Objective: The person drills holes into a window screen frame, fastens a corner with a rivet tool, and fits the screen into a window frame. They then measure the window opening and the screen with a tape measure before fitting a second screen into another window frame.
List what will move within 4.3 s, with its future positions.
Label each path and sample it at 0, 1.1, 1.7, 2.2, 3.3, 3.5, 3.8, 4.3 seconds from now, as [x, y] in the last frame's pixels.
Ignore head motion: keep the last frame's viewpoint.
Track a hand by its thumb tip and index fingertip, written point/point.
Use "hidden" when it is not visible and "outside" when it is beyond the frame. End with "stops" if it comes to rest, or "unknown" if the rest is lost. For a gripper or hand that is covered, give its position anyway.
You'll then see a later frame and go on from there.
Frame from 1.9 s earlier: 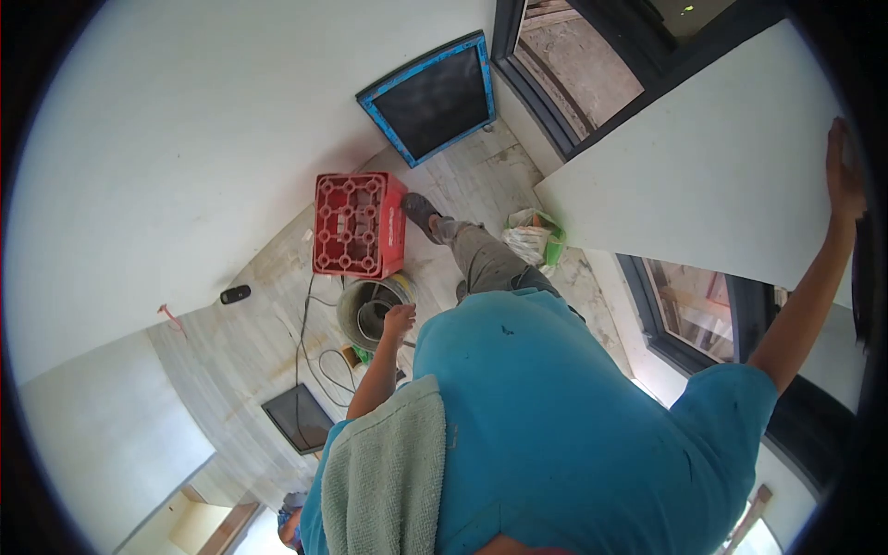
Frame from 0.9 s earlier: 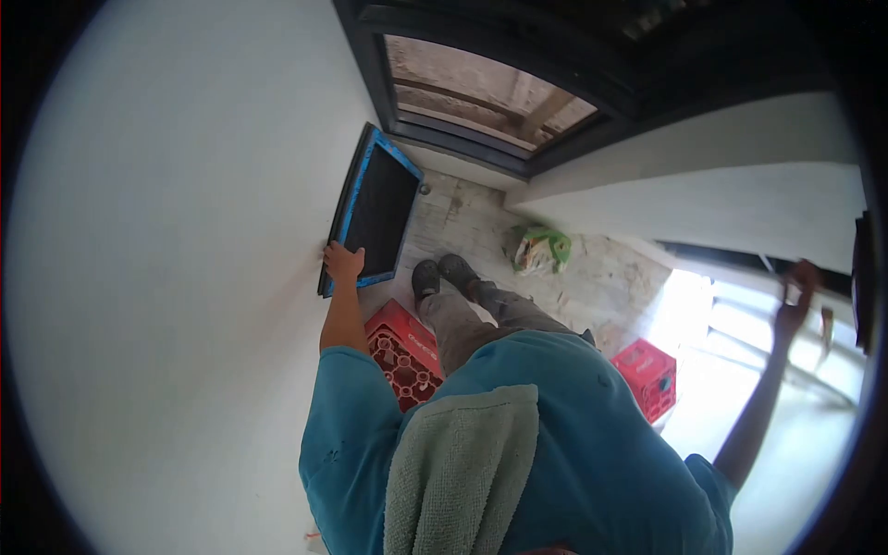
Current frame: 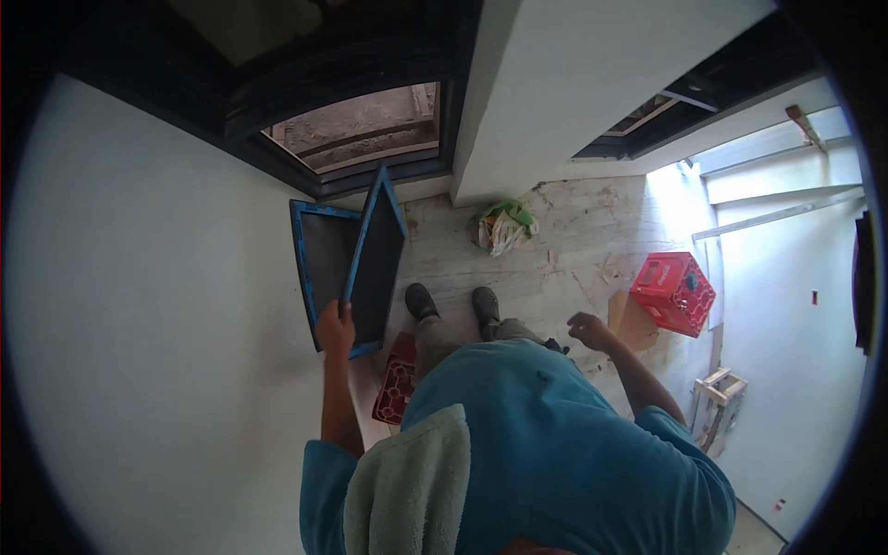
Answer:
black window screen with blue tape: [375, 261] [484, 298] [521, 340] [567, 315] [212, 351] [189, 304] [150, 320] [111, 308]
left hand: [348, 306]/[337, 305] [501, 293]/[482, 274] [559, 352]/[574, 330] [610, 319]/[626, 307] unknown
right hand: [570, 333]/[570, 323] [628, 340]/[627, 322] [646, 306]/[636, 291] [669, 325]/[666, 326] [412, 263]/[403, 295] [383, 240]/[370, 268] [330, 253]/[326, 267] [220, 201]/[222, 186]

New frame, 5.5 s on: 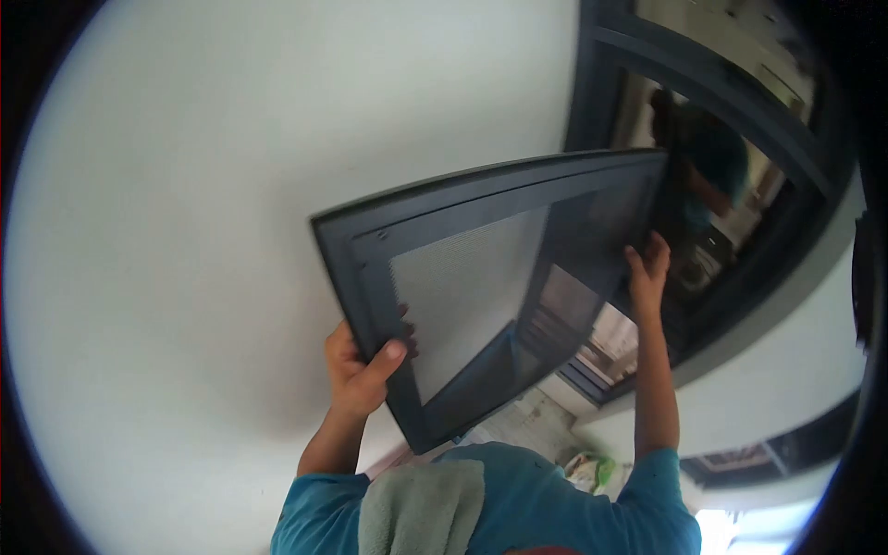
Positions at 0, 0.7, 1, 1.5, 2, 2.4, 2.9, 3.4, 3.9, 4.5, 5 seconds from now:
black window screen with blue tape: [506, 284] [695, 372] [722, 441] [728, 371] [721, 205] [689, 170] [661, 164] [659, 166] [668, 164] [731, 212] [727, 210]
left hand: [401, 341]/[398, 315] [649, 470]/[643, 436] [638, 385]/[622, 332] [594, 232]/[583, 227] [590, 125]/[563, 108] [603, 112]/[582, 92] [594, 113]/[572, 93] [594, 114]/[571, 92] [596, 113]/[575, 93] [609, 118]/[592, 97] [605, 116]/[585, 98]
right hand: [633, 249]/[646, 235] [681, 437]/[754, 376] [794, 489]/[830, 436] [817, 421]/[840, 390] [794, 266]/[825, 259] [791, 238]/[817, 224] [791, 237]/[817, 229] [795, 241]/[820, 232] [790, 241]/[815, 232] [780, 247]/[813, 238] [785, 241]/[813, 230]

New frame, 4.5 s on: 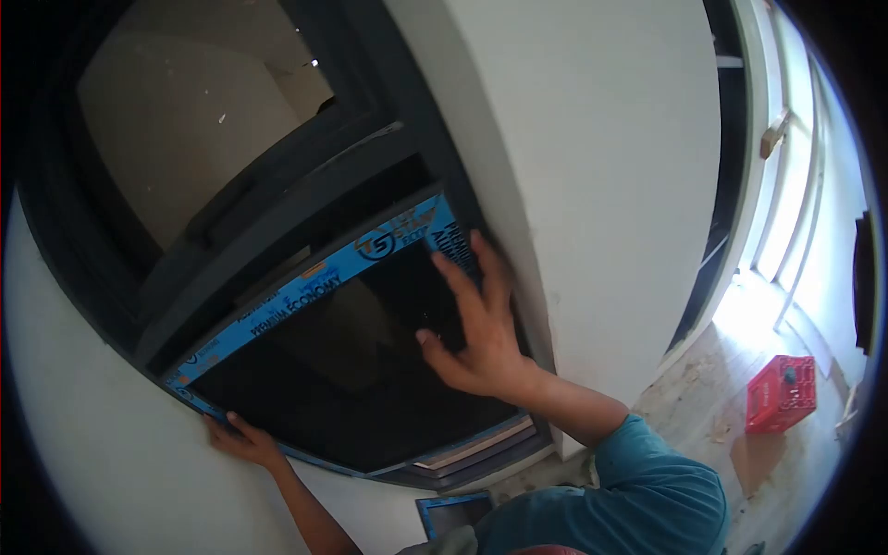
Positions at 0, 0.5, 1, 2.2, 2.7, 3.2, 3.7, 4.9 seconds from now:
black window screen with blue tape: [364, 364] [362, 359] [312, 448] [94, 269] [93, 237] [102, 213] [155, 153] [200, 283]
left hand: [228, 416]/[206, 415] [227, 415]/[208, 415] [187, 453]/[173, 452] [112, 368]/[100, 365] [106, 360]/[92, 361] [107, 359]/[90, 364] [107, 349]/[93, 356] [135, 377]/[123, 387]
right hand: [433, 330]/[448, 254] [428, 314]/[438, 245] [548, 400]/[602, 247] [360, 41]/outside [340, 28]/outside [356, 36]/outside [363, 47]/outside [386, 31]/outside

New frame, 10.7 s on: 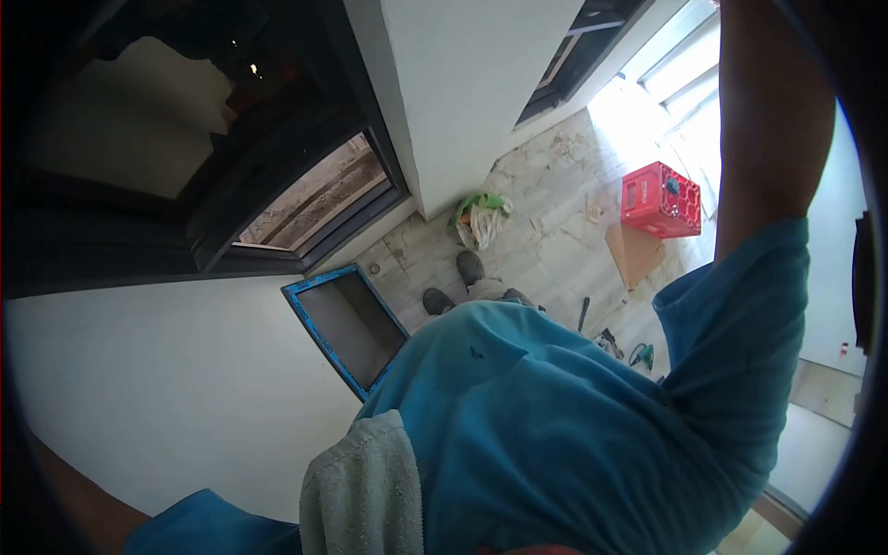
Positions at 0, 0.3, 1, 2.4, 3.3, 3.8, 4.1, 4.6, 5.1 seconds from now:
black window screen with blue tape: hidden [265, 77] [496, 227] [496, 244] [469, 194] stops
black window screen with blue tape: [347, 326] [347, 326] [347, 326] [347, 326] [347, 326] [347, 326] [343, 320] [364, 290] [364, 386]

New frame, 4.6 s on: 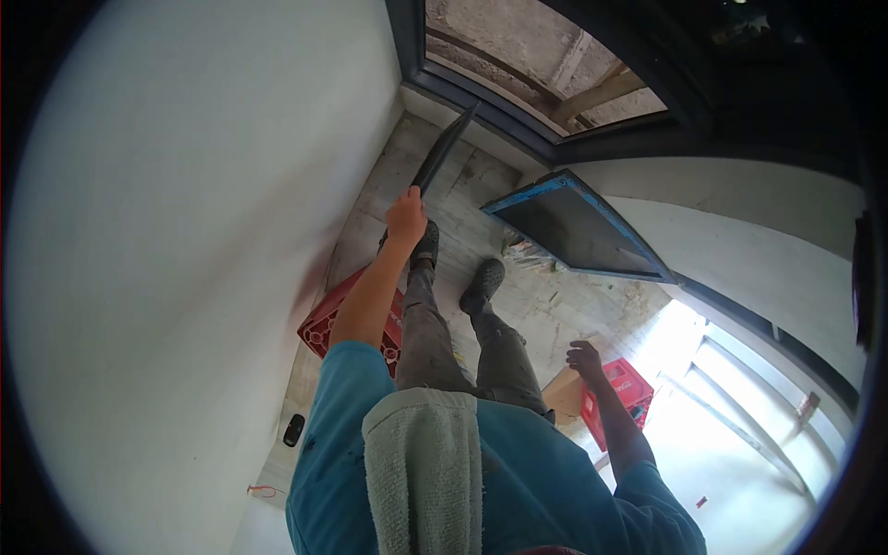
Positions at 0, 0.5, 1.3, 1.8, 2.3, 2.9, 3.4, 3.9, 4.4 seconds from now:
black window screen with blue tape: [433, 166] [350, 285] [549, 355] [664, 335] hidden hidden hidden hidden hidden
left hand: [423, 204]/[415, 194] [221, 546]/[195, 515] [208, 489]/[222, 458] [185, 412]/[211, 377] unknown
right hand: [571, 353]/[570, 344] [567, 242]/[585, 221] [766, 404]/[782, 374] unknown

